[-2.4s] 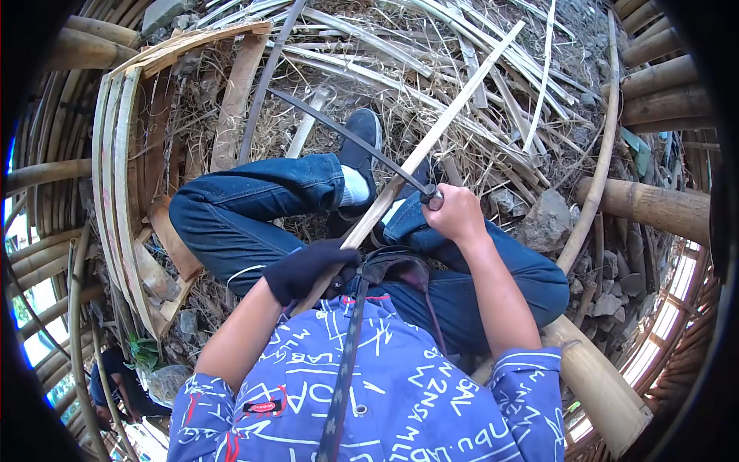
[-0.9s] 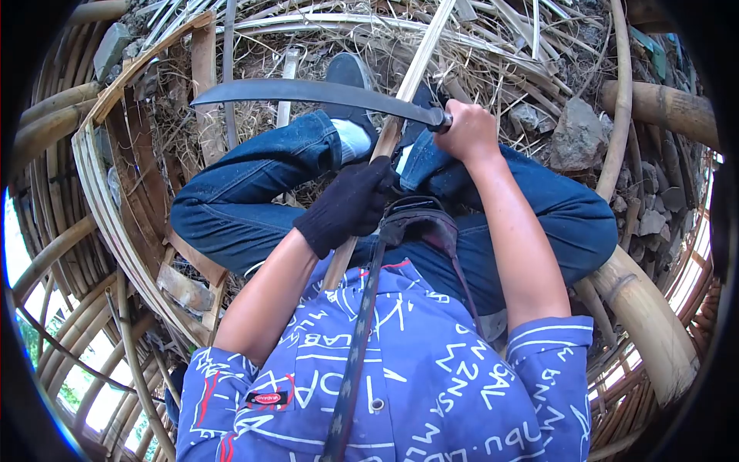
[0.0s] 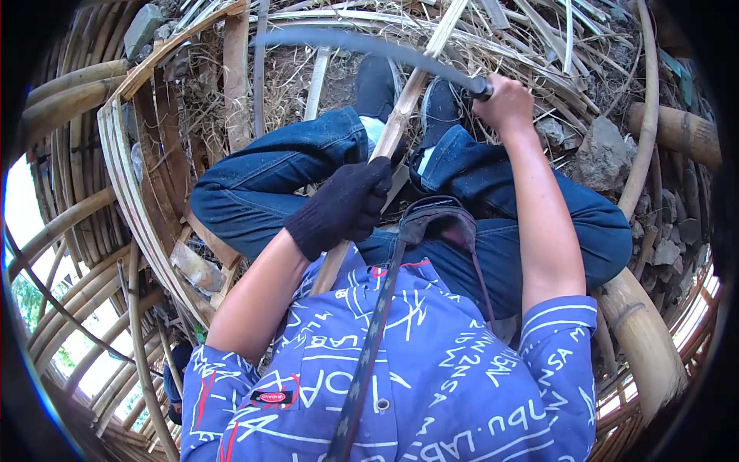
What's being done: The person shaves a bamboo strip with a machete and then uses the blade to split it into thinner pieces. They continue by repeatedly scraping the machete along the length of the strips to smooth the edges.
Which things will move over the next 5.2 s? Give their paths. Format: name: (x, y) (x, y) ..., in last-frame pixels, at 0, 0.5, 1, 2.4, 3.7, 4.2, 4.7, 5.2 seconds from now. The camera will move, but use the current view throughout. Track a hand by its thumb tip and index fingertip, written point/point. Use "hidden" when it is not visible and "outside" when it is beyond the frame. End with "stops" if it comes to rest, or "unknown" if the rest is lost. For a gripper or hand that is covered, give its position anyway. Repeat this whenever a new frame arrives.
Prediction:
machete: (387, 50) (473, 12) (316, 83) (506, 12) (393, 11) (418, 10) (389, 31) (386, 22)
bamboo strip: (398, 118) (364, 133) (383, 116) (354, 127) (367, 128) (365, 124) (366, 127) (372, 100)
left hand: (386, 162)/(375, 190) (330, 187)/(329, 224) (357, 174)/(360, 204) (301, 246)/(299, 275) (328, 242)/(318, 257) (327, 237)/(319, 254) (327, 242)/(319, 258) (322, 236)/(317, 258)
right hand: (483, 91)/(491, 86) (488, 75)/(491, 81) (422, 124)/(428, 122) (525, 47)/(532, 49) (470, 41)/(481, 39) (470, 40)/(478, 38) (477, 39)/(482, 34) (472, 28)/(477, 27)

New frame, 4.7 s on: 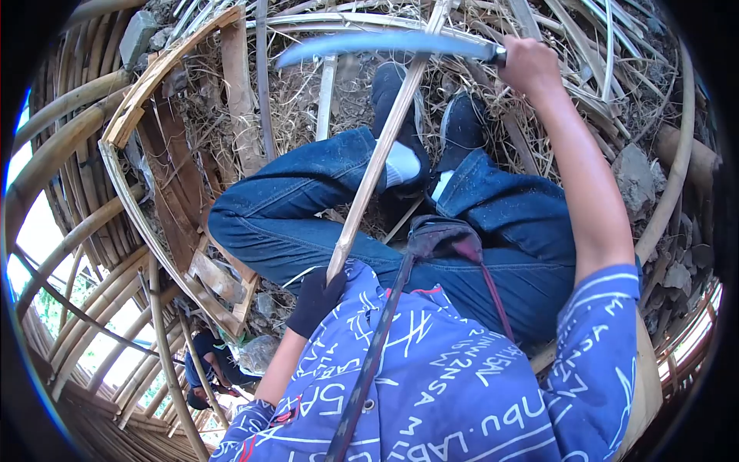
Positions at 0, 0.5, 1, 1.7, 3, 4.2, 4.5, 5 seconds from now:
machete: (404, 42) (401, 32) (414, 19) (420, 14) (305, 185) (395, 105) (315, 185) (319, 188)
bamboo strip: (381, 150) (387, 119) (391, 120) (378, 143) (429, 170) (383, 189) stops
left hand: (343, 272)/(334, 285) (337, 269)/(332, 287) (338, 270)/(333, 285) (342, 272)/(343, 289) (371, 272)/(358, 262) (342, 273)/(336, 285) (349, 264)/(344, 276) (351, 267)/(344, 277)
right hand: (507, 55)/(512, 48) (501, 42)/(507, 39) (521, 32)/(521, 27) (533, 98)/(536, 84) (407, 243)/(437, 222) (439, 188)/(461, 189) (415, 231)/(446, 208) (422, 223)/(456, 195)

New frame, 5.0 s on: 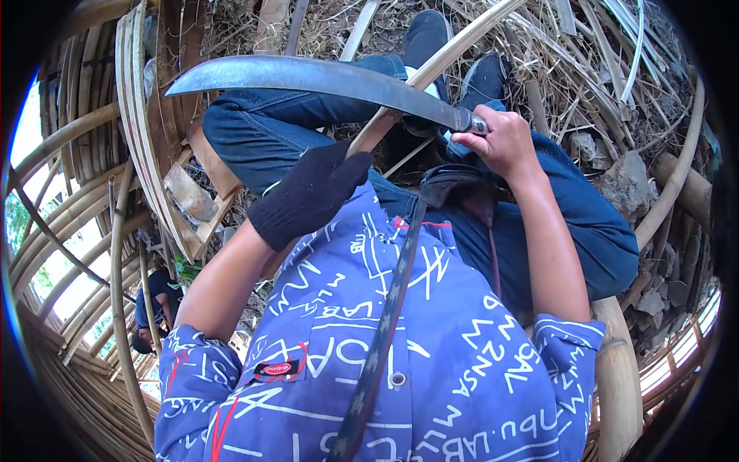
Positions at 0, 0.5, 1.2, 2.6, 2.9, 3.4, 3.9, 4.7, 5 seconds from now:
machete: (346, 81) (353, 84) (343, 77) (349, 71) (492, 39) outside hidden hidden hidden
bamboo strip: (418, 81) (411, 84) (405, 78) (412, 79) (404, 101) (338, 30) hidden hidden hidden
left hand: (368, 153)/(351, 175) (356, 169)/(340, 193) (358, 169)/(350, 168) (348, 159)/(337, 181) (351, 172)/(351, 192) (312, 107)/(321, 136) unknown
right hand: (447, 137)/(480, 125) (455, 135)/(490, 126) (423, 143)/(454, 153) (427, 136)/(465, 139) (493, 78)/(506, 111) (534, 62)/(525, 102) (606, 85)/(592, 116) (684, 155)/(672, 164) (699, 183)/(685, 180)

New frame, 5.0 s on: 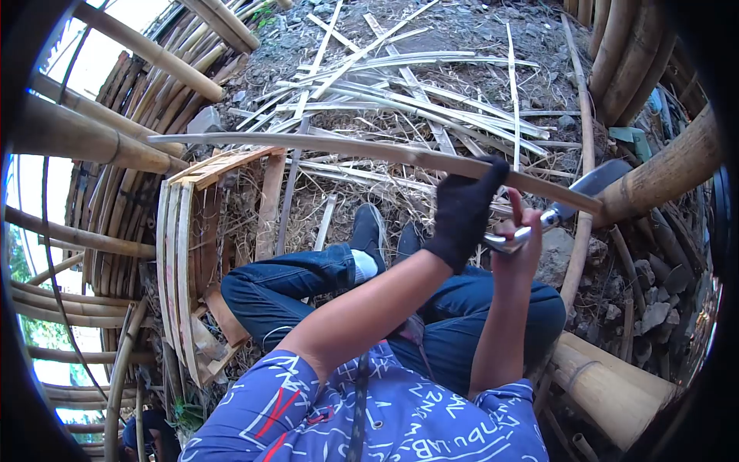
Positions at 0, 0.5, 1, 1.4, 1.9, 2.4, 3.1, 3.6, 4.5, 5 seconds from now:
machete: (572, 202) (566, 222) (556, 225) (552, 224) (562, 226) (572, 227) (545, 218) (408, 185) (335, 238) (318, 238)
bamboo strip: (398, 154) (439, 178) (423, 176) (429, 178) (454, 181) (460, 180) (411, 251) (327, 247) (345, 262) (342, 259)
left hand: (502, 165)/(498, 164) (501, 220)/(496, 210) (471, 311)/(459, 291) (440, 420)/(462, 398) (398, 180)/(399, 139) (381, 166)/(379, 154) (311, 307)/(308, 309) (300, 330)/(297, 332) (306, 328)/(301, 333) (303, 334)/(297, 335)
right hand: (541, 206)/(528, 217) (557, 208)/(547, 218) (543, 202)/(536, 216) (539, 200)/(530, 202) (538, 203)/(531, 208) (553, 207)/(546, 207) (501, 204)/(499, 207) (393, 259)/(401, 259) (380, 262)/(405, 262) (369, 272)/(397, 267)

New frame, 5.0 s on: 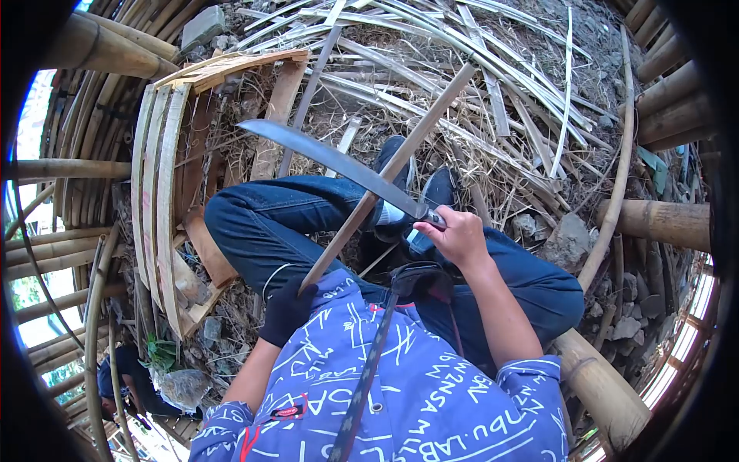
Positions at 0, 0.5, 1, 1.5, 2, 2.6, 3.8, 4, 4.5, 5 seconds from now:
machete: (352, 170) (334, 139) (332, 127) (336, 137) (387, 83) (460, 45) (509, 7) (486, 6) (316, 91) (350, 35)
bamboo strip: (372, 199) (387, 183) (406, 141) (405, 146) (407, 140) (406, 124) (392, 108) (382, 108) (399, 119) (399, 113)
left hand: (314, 285)/(305, 285) (305, 305)/(300, 310) (319, 288)/(316, 287) (322, 284)/(314, 291) (318, 284)/(313, 291) (309, 277)/(309, 282) (306, 261)/(298, 267) (308, 265)/(302, 276) (309, 257)/(305, 271) (301, 252)/(302, 272)
right hand: (414, 224)/(442, 222) (443, 231)/(479, 222) (438, 205)/(473, 196) (442, 176)/(484, 159) (483, 137)/(516, 137) (494, 140)/(488, 171) (542, 87)/(541, 128) (517, 108)/(505, 146) (408, 124)/(458, 123) (444, 95)/(472, 99)

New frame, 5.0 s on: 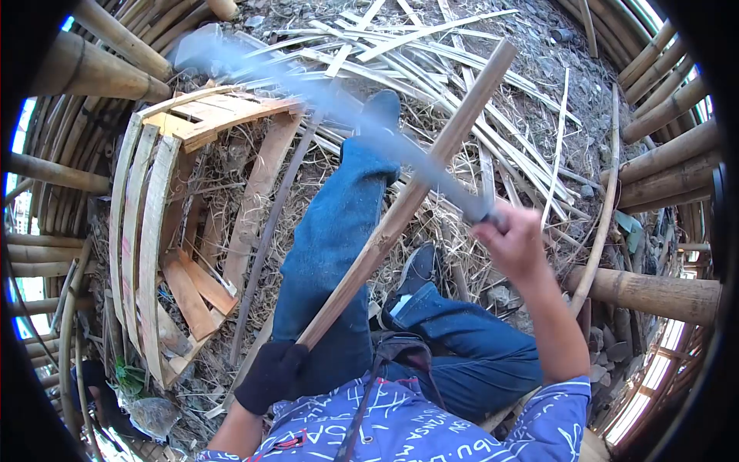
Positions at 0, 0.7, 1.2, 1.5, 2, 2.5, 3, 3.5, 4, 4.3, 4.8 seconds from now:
machete: (369, 129) (336, 208) (340, 206) (493, 84) (321, 176) (319, 189) (347, 153) (408, 98) (360, 135) (382, 89) (459, 51)
bamboo strip: (402, 210) (384, 203) (396, 195) (392, 211) (381, 200) (389, 219) (393, 216) (400, 211) (391, 202) (394, 188) (400, 194)
left hand: (301, 345)/(299, 360) (304, 350)/(303, 363) (307, 347)/(302, 363) (307, 347)/(299, 363) (303, 348)/(300, 349) (307, 345)/(300, 345) (311, 349)/(301, 348) (311, 345)/(302, 346) (304, 344)/(296, 342) stops
right hand: (459, 226)/(481, 221) (435, 256)/(471, 243) (440, 235)/(483, 217) (522, 156)/(538, 176) (420, 254)/(461, 252) (420, 244)/(466, 224) (447, 211)/(492, 199) (493, 163)/(527, 162) (474, 192)/(502, 185) (494, 180)/(519, 187) (522, 124)/(544, 147)

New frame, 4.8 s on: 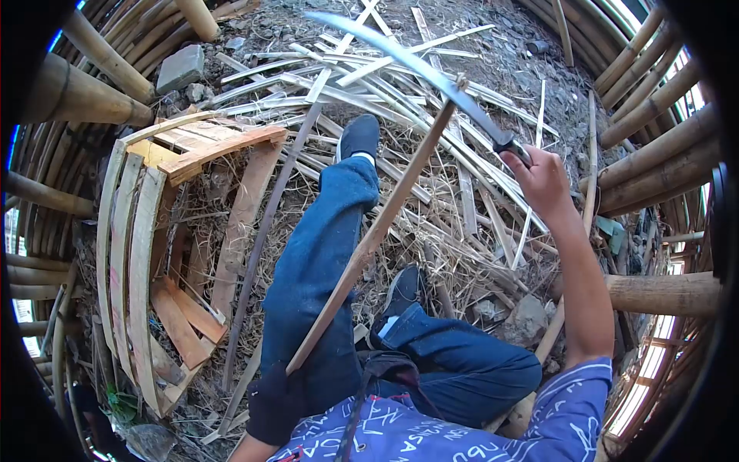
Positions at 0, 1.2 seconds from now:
machete: (439, 81) (497, 203)
left hand: (296, 374)/(287, 374) (288, 365)/(291, 359)
right hand: (501, 152)/(523, 171) (486, 272)/(463, 296)

